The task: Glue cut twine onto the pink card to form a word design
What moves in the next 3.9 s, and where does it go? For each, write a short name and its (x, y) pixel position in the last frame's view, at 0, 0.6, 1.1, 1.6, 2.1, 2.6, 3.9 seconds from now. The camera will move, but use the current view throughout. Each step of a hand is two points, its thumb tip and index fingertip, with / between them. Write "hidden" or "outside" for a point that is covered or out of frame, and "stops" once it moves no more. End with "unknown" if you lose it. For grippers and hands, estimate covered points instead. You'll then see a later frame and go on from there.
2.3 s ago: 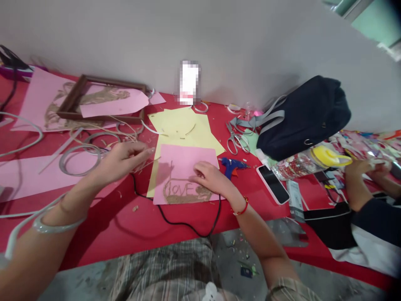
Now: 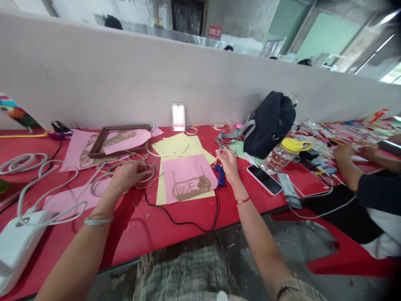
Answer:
short piece of twine: (217, 157) (183, 138) (175, 129) (169, 125) stops
left hand: (151, 168)/(141, 172) (184, 136)/(177, 144) (175, 128)/(173, 137) (171, 121)/(169, 136) (170, 123)/(167, 136) (169, 122)/(168, 136) (169, 121)/(167, 131)
right hand: (217, 150)/(219, 153) (176, 138)/(189, 141) (171, 129)/(181, 139) (168, 123)/(173, 144) (166, 126)/(176, 145) (165, 127)/(174, 143) (168, 122)/(177, 140)

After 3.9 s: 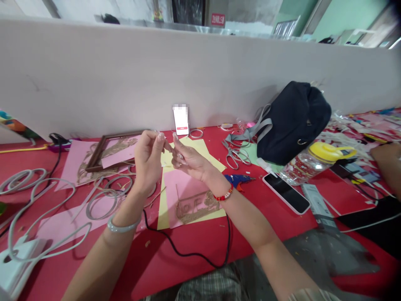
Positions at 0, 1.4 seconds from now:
left hand: (165, 134)/(164, 144) (172, 145)/(178, 136)
right hand: (165, 133)/(178, 154) (169, 140)/(192, 162)

